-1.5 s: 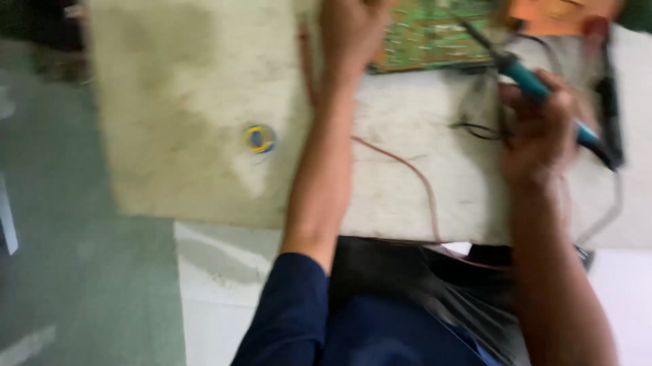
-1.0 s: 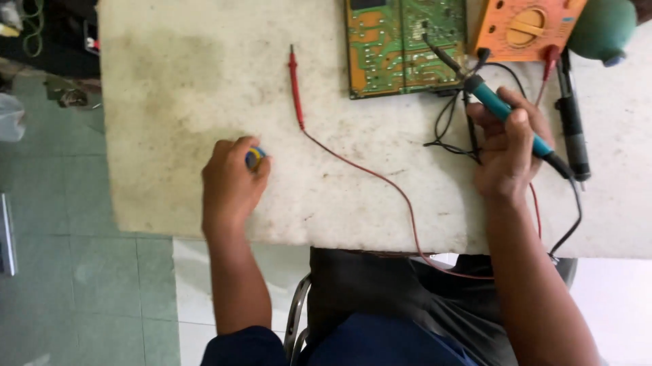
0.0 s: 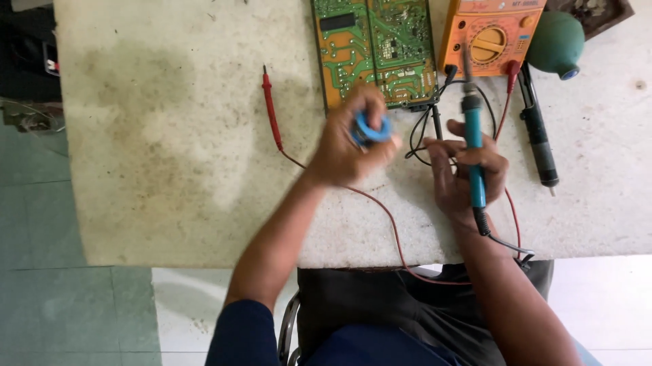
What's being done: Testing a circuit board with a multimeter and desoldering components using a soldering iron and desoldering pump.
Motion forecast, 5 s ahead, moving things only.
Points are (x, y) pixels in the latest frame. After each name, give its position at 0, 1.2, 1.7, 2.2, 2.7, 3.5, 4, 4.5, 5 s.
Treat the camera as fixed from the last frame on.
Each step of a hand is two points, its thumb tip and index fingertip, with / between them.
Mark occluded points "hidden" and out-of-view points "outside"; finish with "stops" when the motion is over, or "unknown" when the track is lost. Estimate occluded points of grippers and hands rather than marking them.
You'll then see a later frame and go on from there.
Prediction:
teal soldering iron: (473, 127) (454, 126) (481, 119) (467, 120) (440, 130) (431, 130) stops
blue solder wire spool: (371, 127) (385, 128) (381, 128) (321, 113) (293, 95) stops
left hand: (397, 139)/(372, 125) (390, 109)/(389, 122) (408, 151)/(392, 133) (348, 111)/(351, 113) (310, 93)/(319, 90) (323, 87)/(314, 99) stops
right hand: (437, 148)/(463, 158) (410, 161)/(444, 156) (429, 145)/(460, 153) (425, 147)/(452, 152) (446, 137)/(443, 120) (434, 131)/(430, 116) stops

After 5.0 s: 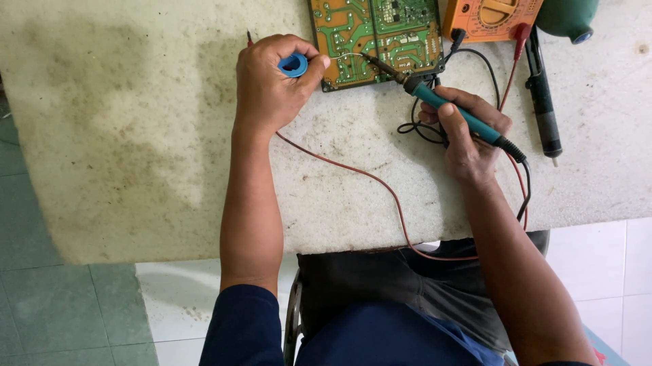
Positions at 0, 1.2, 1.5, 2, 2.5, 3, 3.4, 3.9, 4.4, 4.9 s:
teal soldering iron: (441, 105) (443, 101) (443, 102) (444, 102) (445, 99) (445, 99) (445, 100) (446, 99) (450, 100) (457, 98)
blue solder wire spool: (292, 65) (297, 64) (299, 64) (298, 63) (302, 61) (305, 60) (301, 59) (305, 60) (310, 59) (331, 65)
left hand: (326, 56)/(318, 68) (329, 55)/(322, 67) (330, 55)/(324, 67) (330, 55)/(323, 65) (334, 50)/(327, 63) (336, 50)/(328, 62) (334, 48)/(326, 59) (337, 49)/(329, 60) (342, 47)/(334, 58) (358, 49)/(349, 60)
right hand: (445, 105)/(437, 92) (446, 103)/(440, 88) (448, 102)/(440, 88) (447, 103)/(440, 88) (449, 101)/(444, 85) (448, 101)/(442, 86) (448, 102)/(443, 85) (448, 101)/(443, 84) (454, 103)/(449, 86) (463, 101)/(457, 87)

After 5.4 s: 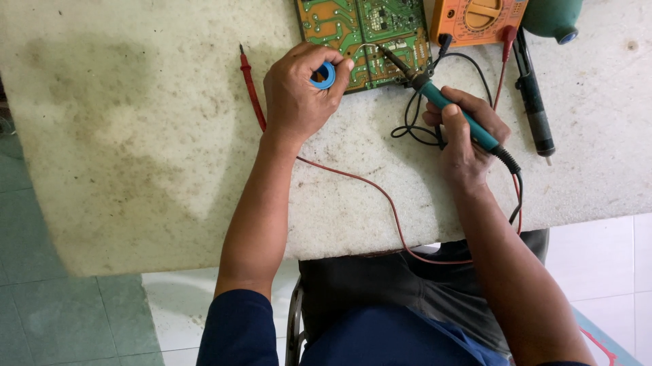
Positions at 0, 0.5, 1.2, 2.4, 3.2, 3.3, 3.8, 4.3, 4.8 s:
teal soldering iron: (445, 104) (453, 104) (450, 105) (457, 111) (457, 112) (459, 112) (460, 113) (461, 113) (458, 104)
blue solder wire spool: (322, 75) (325, 75) (330, 75) (325, 81) (329, 81) (328, 80) (336, 81) (334, 81) (335, 75)
left hand: (348, 60)/(340, 70) (352, 59)/(344, 70) (355, 58)/(348, 69) (352, 69)/(345, 79) (356, 68)/(349, 78) (355, 67)/(348, 78) (361, 68)/(356, 78) (361, 68)/(355, 79) (360, 61)/(353, 70)
right hand: (450, 107)/(444, 92) (461, 107)/(454, 92) (455, 109)/(449, 94) (464, 113)/(455, 100) (463, 114)/(454, 99) (467, 115)/(458, 101) (469, 117)/(460, 105) (471, 115)/(460, 103) (466, 106)/(456, 91)

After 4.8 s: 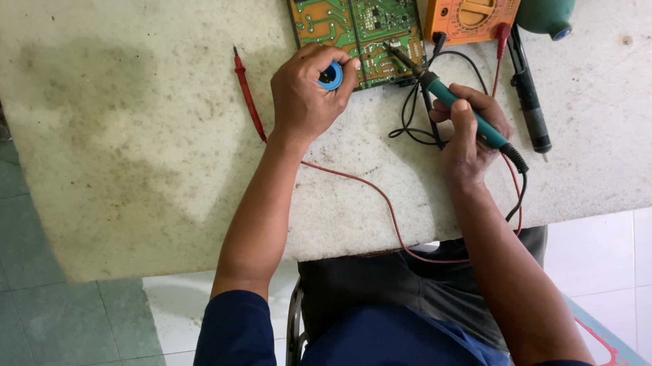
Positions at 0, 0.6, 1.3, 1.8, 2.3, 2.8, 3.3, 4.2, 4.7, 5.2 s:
teal soldering iron: (453, 102) (455, 102) (455, 102) (457, 100) (454, 101) (460, 104) (473, 114) (471, 117) (471, 116) (457, 115)
blue solder wire spool: (329, 75) (330, 74) (333, 73) (339, 73) (341, 73) (340, 73) (345, 85) (349, 86) (344, 83) (328, 84)
left hand: (353, 60)/(347, 70) (354, 58)/(348, 70) (357, 58)/(350, 68) (363, 56)/(356, 68) (365, 55)/(359, 66) (363, 56)/(357, 66) (369, 71)/(362, 79) (374, 72)/(367, 80) (368, 70)/(361, 77) (355, 75)/(347, 84)
right hand: (460, 103)/(451, 89) (461, 103)/(452, 89) (466, 102)/(455, 89) (466, 103)/(457, 89) (463, 105)/(454, 90) (470, 106)/(461, 92) (484, 120)/(476, 107) (485, 120)/(472, 110) (484, 122)/(472, 112) (468, 117)/(457, 106)

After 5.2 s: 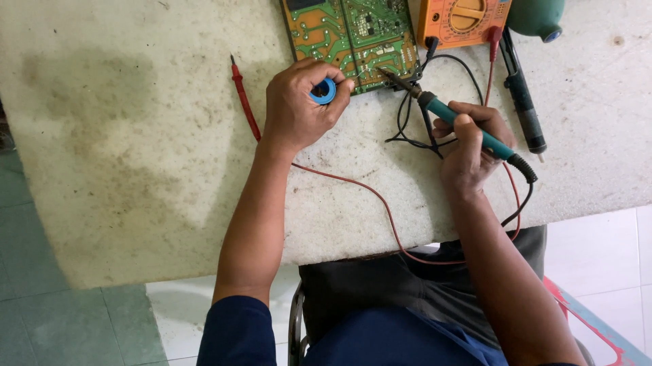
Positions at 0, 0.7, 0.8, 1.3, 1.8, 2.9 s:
teal soldering iron: (451, 118) (452, 117) (451, 115) (449, 112) (463, 112) (464, 116)
blue solder wire spool: (323, 90) (322, 88) (325, 86) (327, 83) (343, 88) (343, 83)
left hand: (350, 81)/(342, 90) (349, 77)/(342, 87) (350, 75)/(345, 84) (352, 72)/(346, 81) (368, 75)/(360, 82) (370, 70)/(361, 78)
right hand: (462, 119)/(451, 109) (461, 117)/(450, 108) (460, 115)/(450, 106) (456, 113)/(448, 103) (475, 114)/(463, 103) (476, 120)/(465, 108)

